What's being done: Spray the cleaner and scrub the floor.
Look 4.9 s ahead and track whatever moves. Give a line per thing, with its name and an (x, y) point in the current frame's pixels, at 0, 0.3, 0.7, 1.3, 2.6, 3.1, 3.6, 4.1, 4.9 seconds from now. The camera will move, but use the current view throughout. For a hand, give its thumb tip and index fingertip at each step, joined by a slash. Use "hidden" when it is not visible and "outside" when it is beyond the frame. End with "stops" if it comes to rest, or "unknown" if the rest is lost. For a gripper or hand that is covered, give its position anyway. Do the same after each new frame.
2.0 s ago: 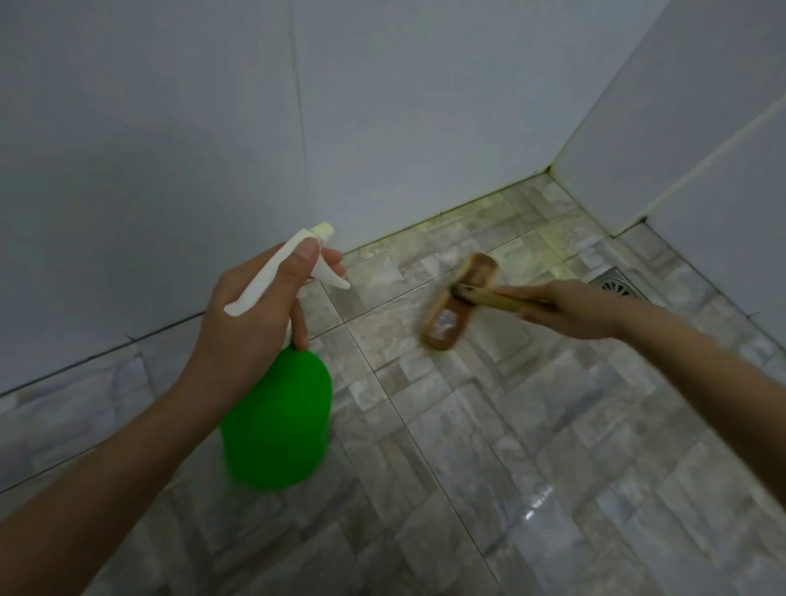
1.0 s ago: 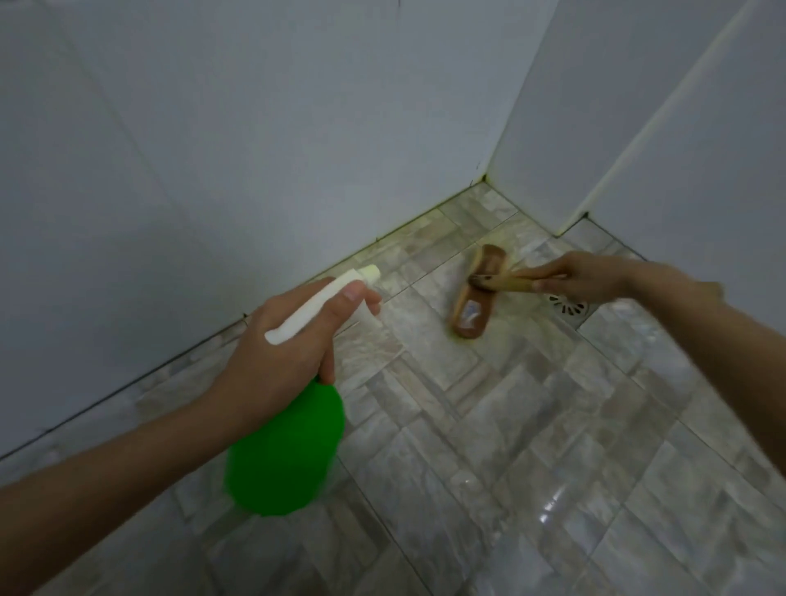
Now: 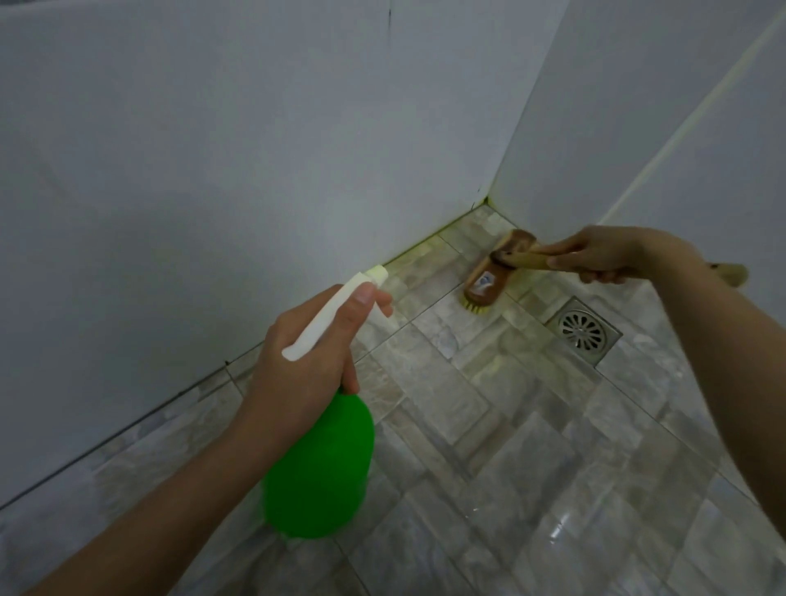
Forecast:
green spray bottle with white trigger: (324, 430) (351, 422) (365, 436) (367, 465) (277, 466) (252, 491) (177, 573) outside (309, 553)
brown scrub brush with wooden handle: (511, 262) (485, 236) (496, 246) (525, 271) (467, 231) (463, 238) (438, 289) (449, 318) (474, 313)
left hand: (362, 286)/(394, 294) (388, 289)/(415, 298) (403, 301)/(429, 314) (405, 315)/(435, 326) (301, 316)/(348, 333) (275, 330)/(325, 347) (201, 376)/(263, 381) (205, 390)/(267, 400) (345, 375)/(387, 384)
right hand: (549, 258)/(534, 249) (509, 239)/(502, 232) (521, 255)/(511, 244) (560, 288)/(546, 275) (490, 250)/(488, 235) (474, 256)/(471, 239) (467, 296)/(451, 277) (490, 325)/(467, 301) (516, 325)/(492, 299)

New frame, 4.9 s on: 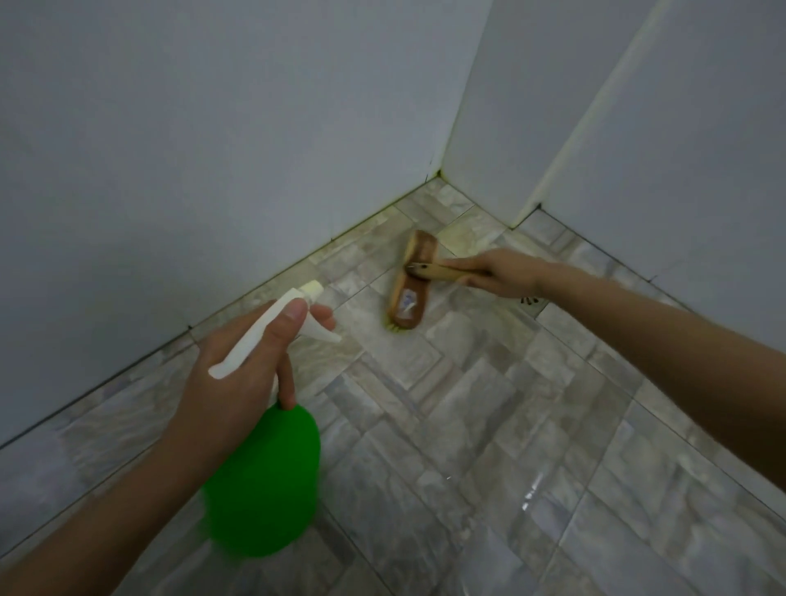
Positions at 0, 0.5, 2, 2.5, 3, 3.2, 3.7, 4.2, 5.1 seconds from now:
green spray bottle with white trigger: (265, 442) (288, 406) hidden hidden (295, 418) (289, 440) (305, 499) (300, 519) (274, 473)
brown scrub brush with wooden handle: (425, 272) (402, 252) hidden hidden (567, 254) (566, 276) (611, 526) (539, 441) (499, 341)
left hand: (291, 295)/(332, 310) (308, 276)/(346, 296) unknown
right hand: (462, 280)/(441, 259) (441, 263)/(424, 245) unknown

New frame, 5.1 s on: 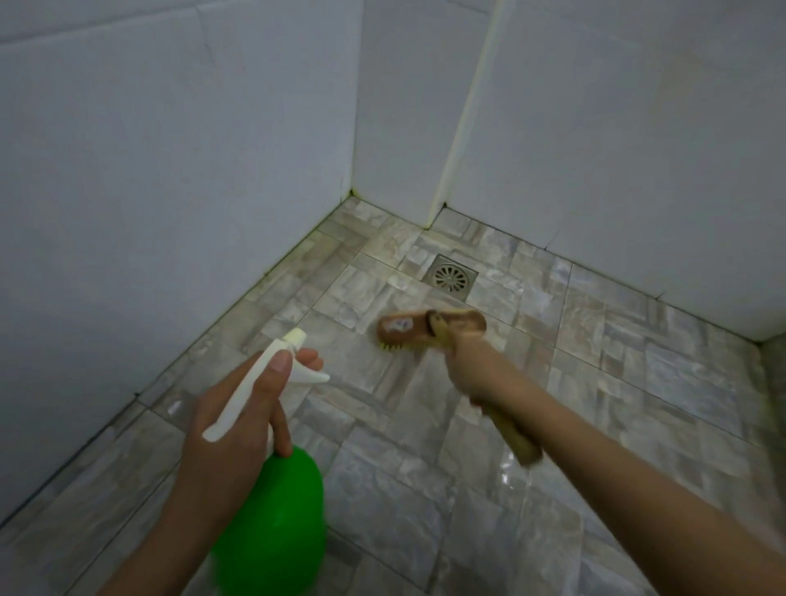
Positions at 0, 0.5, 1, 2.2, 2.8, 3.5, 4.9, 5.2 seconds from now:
green spray bottle with white trigger: (273, 485) (172, 574) (166, 526) outside outside outside hidden hidden
brown scrub brush with wooden handle: (438, 328) (394, 336) (370, 252) (408, 268) (231, 441) (95, 530) outside outside
left hand: (276, 356)/(317, 354) (165, 404)/(231, 403) (150, 375)/(214, 374) (144, 411)/(196, 420) outside outside unknown
right hand: (455, 350)/(446, 331) (412, 351)/(412, 346) (376, 251)/(390, 252) (437, 275)/(425, 262) (278, 444)/(231, 427) (147, 519)/(90, 507) outside outside

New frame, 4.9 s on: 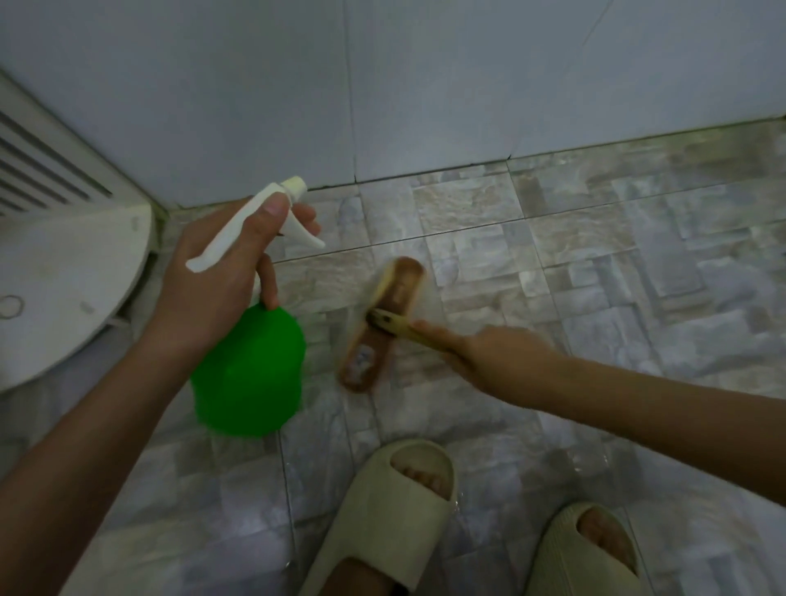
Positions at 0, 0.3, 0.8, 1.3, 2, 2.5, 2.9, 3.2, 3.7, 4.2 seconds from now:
green spray bottle with white trigger: (250, 340) (286, 344) (403, 354) (477, 324) (602, 325) (677, 371) (759, 431) outside outside outside
brown scrub brush with wooden handle: (391, 323) (486, 350) (587, 399) (653, 408) (712, 361) (772, 523) outside outside outside outside
left hand: (277, 184)/(319, 198) (318, 191)/(357, 208) (471, 228)/(483, 249) (557, 210)/(559, 234) (707, 231)/(720, 257) outside outside outside outside outside
right hand: (441, 347)/(406, 307) (544, 381)/(516, 340) (642, 451)/(628, 400) (689, 480)/(702, 419) (723, 409)/(729, 365) (755, 585)/outside outside outside outside outside

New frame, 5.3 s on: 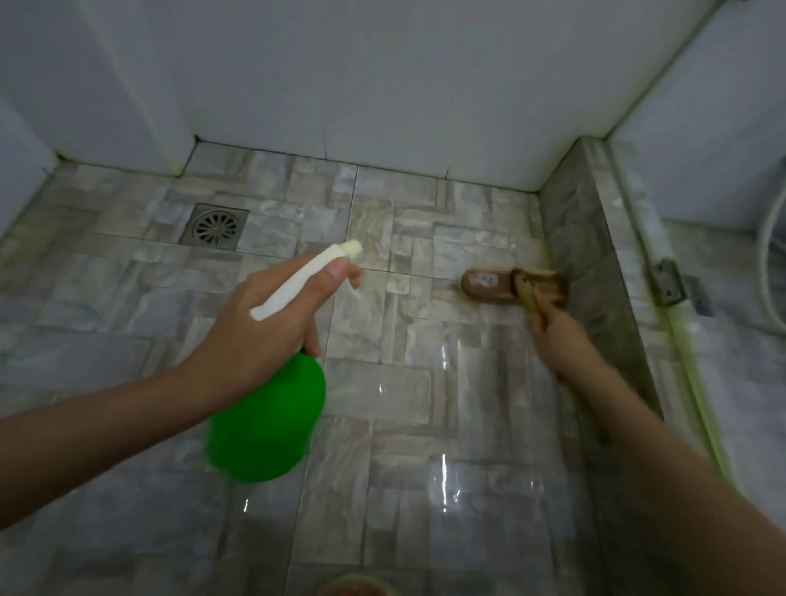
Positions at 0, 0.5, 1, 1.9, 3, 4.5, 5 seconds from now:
green spray bottle with white trigger: (273, 387) (276, 322) (327, 258) (330, 236) (329, 345) (176, 355) (122, 341)
brown scrub brush with wooden handle: (522, 288) (517, 235) (513, 214) (509, 195) (533, 362) (392, 373) (353, 348)
left hand: (343, 261)/(367, 271) (347, 182)/(370, 200) (346, 162)/(374, 173) (355, 164)/(380, 186) (382, 259)/(382, 285) (220, 248)/(253, 256) (162, 223)/(200, 240)
right hand: (533, 314)/(532, 285) (525, 239)/(527, 235) (516, 228)/(518, 206) (511, 217)/(517, 194) (540, 404)/(539, 438) (413, 414)/(432, 440) (375, 382)/(399, 398)

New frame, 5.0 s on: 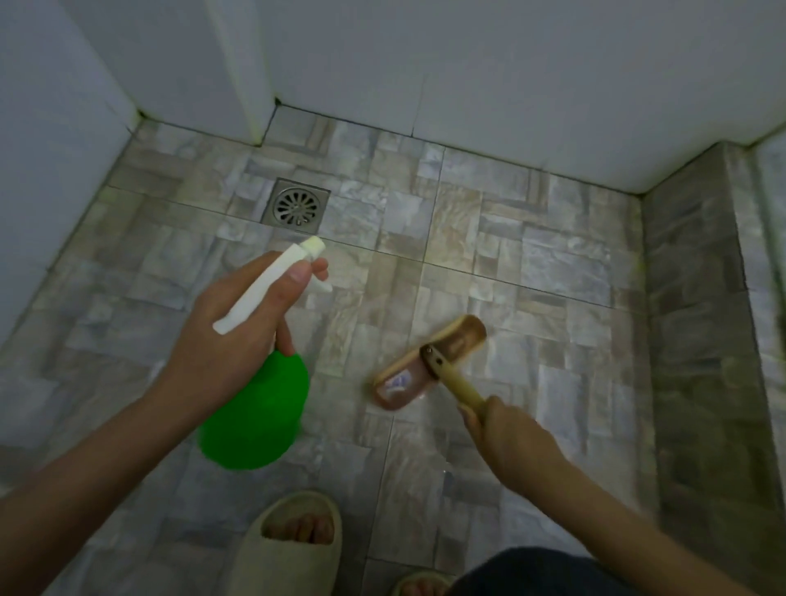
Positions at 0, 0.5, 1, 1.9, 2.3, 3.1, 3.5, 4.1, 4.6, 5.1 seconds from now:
green spray bottle with white trigger: (259, 382) (179, 384) (126, 397) outside outside outside outside outside outside outside
brown scrub brush with wooden handle: (438, 364) (386, 326) (359, 284) (217, 344) (115, 177) (100, 198) (183, 170) (148, 159) (156, 165) (133, 187)
left hand: (301, 257)/(328, 268) (199, 258)/(242, 256) (130, 263)/(180, 264) outside outside outside outside outside outside outside
right hand: (462, 405)/(484, 423) (411, 360)/(434, 375) (380, 316)/(405, 334) (260, 361)/(290, 358) (141, 197)/(176, 208) (141, 201)/(185, 208) (210, 176)/(241, 191) (169, 165)/(204, 176) (174, 167)/(185, 165) (160, 196)/(206, 212)

